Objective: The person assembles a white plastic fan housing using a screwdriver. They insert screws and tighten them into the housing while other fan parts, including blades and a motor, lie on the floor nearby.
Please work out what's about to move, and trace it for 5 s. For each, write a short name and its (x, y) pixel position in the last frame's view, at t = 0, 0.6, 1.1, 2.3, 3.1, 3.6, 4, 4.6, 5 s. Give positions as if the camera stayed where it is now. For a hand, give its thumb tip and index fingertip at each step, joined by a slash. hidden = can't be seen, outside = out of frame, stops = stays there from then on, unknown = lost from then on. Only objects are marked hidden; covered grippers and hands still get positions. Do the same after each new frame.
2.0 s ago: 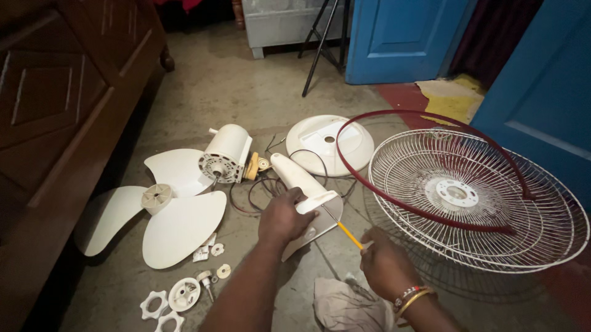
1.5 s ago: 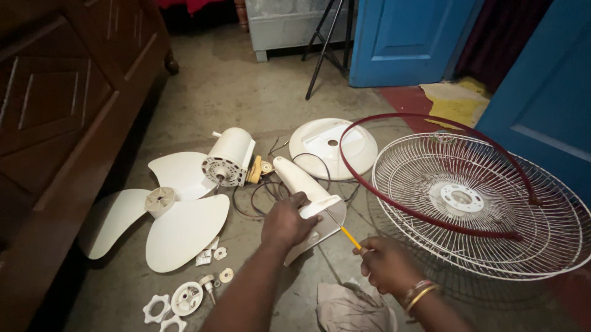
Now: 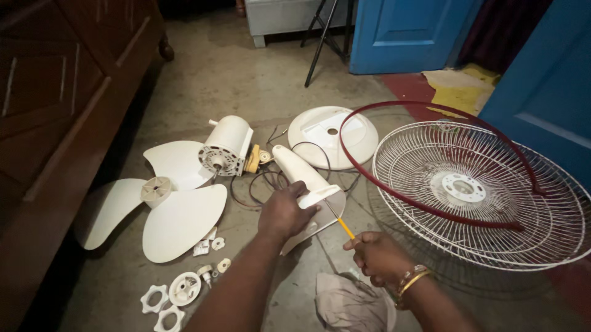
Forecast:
white plastic fan housing: (312, 197) (314, 197) (314, 195) (313, 198) (313, 197) (311, 199) (306, 208) stops
yellow and green screwdriver: (349, 231) (359, 226) (361, 225) (350, 236) (346, 223) (351, 222) (357, 219) (340, 228) (341, 224)
left hand: (319, 210)/(308, 192) (320, 210)/(308, 193) (319, 209)/(306, 191) (319, 209)/(305, 190) (320, 209)/(304, 191) (311, 211)/(297, 191) (266, 315)/(268, 306) (279, 278)/(277, 279) (314, 232)/(316, 232)
right hand: (357, 246)/(350, 249) (367, 235)/(370, 237) (367, 235)/(372, 239) (347, 238)/(356, 235) (354, 230)/(348, 238) (358, 227)/(356, 237) (347, 223)/(358, 228) (330, 238)/(331, 240) (319, 237)/(319, 226)

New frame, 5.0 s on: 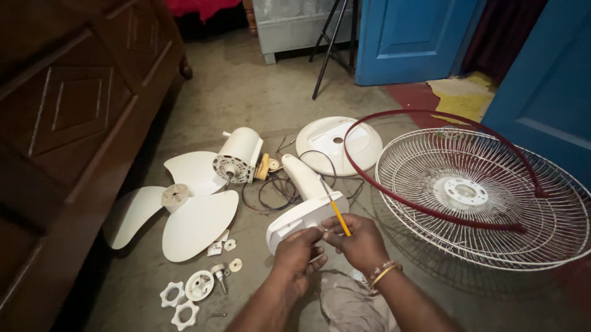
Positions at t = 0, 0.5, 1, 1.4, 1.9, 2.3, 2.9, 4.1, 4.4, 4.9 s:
white plastic fan housing: (308, 209) (308, 209) (309, 207) (285, 193) (278, 196) stops
yellow and green screwdriver: (344, 225) (352, 217) (370, 215) (366, 213) (345, 207) (342, 206) (344, 204) (341, 205) stops
small metal screw: hidden hidden hidden (338, 206) (322, 203) (320, 202) stops
left hand: (318, 232)/(320, 233) (300, 231)/(296, 228) (294, 237)/(280, 235) (256, 210)/(257, 210) stops
right hand: (323, 236)/(323, 227) (331, 225)/(333, 221) (349, 221)/(352, 218) (340, 214)/(344, 214) (322, 208)/(324, 206) (322, 205)/(322, 205) (322, 203)/(333, 203) (318, 205)/(329, 208) (319, 205)/(327, 207) (320, 206)/(325, 202)

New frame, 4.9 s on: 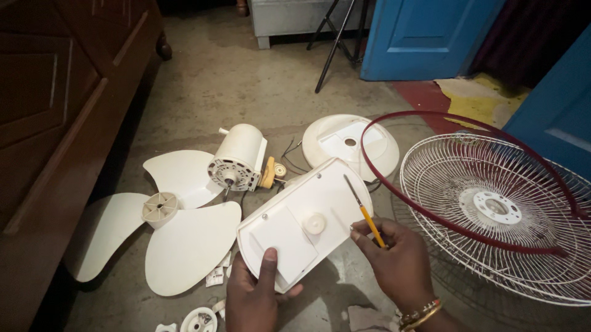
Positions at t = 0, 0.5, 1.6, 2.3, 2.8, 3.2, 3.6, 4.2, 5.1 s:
yellow and green screwdriver: (379, 239) (380, 243) (376, 246) (376, 245) (375, 245) (373, 247) (374, 245) (453, 234) (457, 233)
left hand: (271, 246)/(267, 239) (274, 248)/(271, 239) (274, 247)/(270, 241) (273, 247)/(268, 239) (274, 248)/(270, 241) (275, 248)/(272, 244) (275, 248)/(271, 241) (258, 241)/(261, 236) (254, 242)/(260, 232)
right hand: (354, 236)/(358, 229) (356, 238)/(361, 234) (355, 240)/(361, 228) (356, 241)/(363, 235) (354, 240)/(361, 228) (354, 241)/(361, 231) (356, 243)/(361, 235) (451, 209)/(435, 196) (401, 226)/(400, 223)

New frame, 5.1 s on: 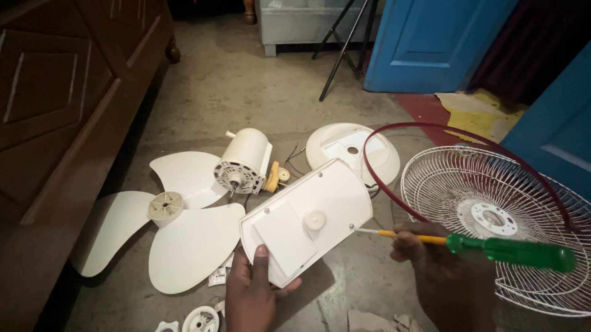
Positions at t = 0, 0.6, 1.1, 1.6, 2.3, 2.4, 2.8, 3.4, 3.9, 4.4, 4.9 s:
yellow and green screwdriver: (459, 243) (458, 243) (458, 241) (455, 240) (457, 240) (461, 244) (458, 243) (451, 233) (457, 234) (465, 225) (465, 233)
right hand: (405, 235)/(404, 231) (406, 233)/(404, 230) (405, 233)/(403, 228) (403, 232)/(402, 223) (395, 235)/(395, 224) (400, 235)/(392, 221) (389, 232)/(388, 224) (387, 230)/(386, 220) (389, 232)/(384, 218) (396, 228)/(391, 220) (393, 230)/(394, 228)

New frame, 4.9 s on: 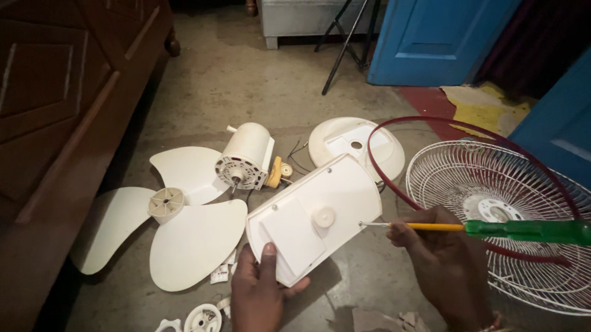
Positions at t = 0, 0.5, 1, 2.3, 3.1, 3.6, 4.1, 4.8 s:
yellow and green screwdriver: (476, 229) (471, 239) (479, 255) (433, 250) (441, 219) (437, 216) (435, 218) (430, 209)
small metal screw: (361, 224) (362, 223) (362, 226) (361, 219) (364, 237) (364, 237) (363, 237) (361, 232)
left hand: (268, 243)/(276, 237) (269, 242)/(276, 237) (270, 243)/(279, 239) (266, 237)/(272, 229) (279, 238)/(283, 234) (278, 238)/(282, 232) (276, 239)/(278, 230) (283, 243)/(278, 230)
right hand: (400, 225)/(401, 223) (388, 231)/(391, 228) (417, 225)/(405, 218) (442, 271)/(442, 252) (447, 240)/(458, 222) (444, 235)/(452, 220) (443, 238)/(454, 223) (443, 228)/(447, 213)

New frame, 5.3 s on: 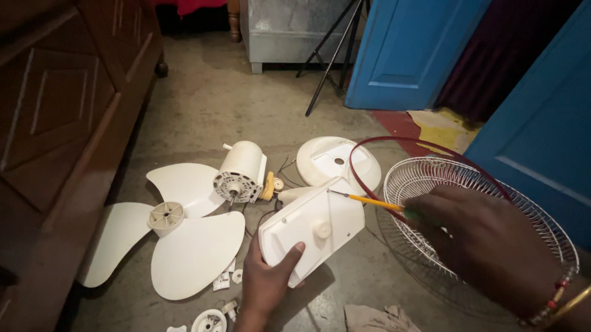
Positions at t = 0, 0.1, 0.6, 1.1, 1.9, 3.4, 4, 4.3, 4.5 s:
white plastic fan housing: (310, 229) (312, 231) (313, 229) (314, 232) (326, 242) (315, 238) (317, 243) stops
yellow and green screwdriver: (399, 208) (401, 207) (405, 210) (403, 214) (417, 220) (408, 218) (406, 222) (412, 221) (414, 223)
small metal screw: (350, 233) (350, 236) (351, 235) (351, 237) (355, 255) (351, 242) stops
left hand: (301, 245)/(280, 222) (302, 247)/(281, 221) (307, 250)/(290, 228) (307, 252)/(292, 231) (322, 269)/(305, 233) (308, 264)/(293, 229) (310, 271)/(293, 228) stops
right hand: (407, 223)/(409, 211) (408, 222)/(411, 209) (412, 223)/(426, 210) (413, 226)/(417, 221) (429, 231)/(425, 223) (419, 227)/(414, 222) (443, 243)/(415, 221) (428, 238)/(424, 226) (426, 229)/(422, 224)

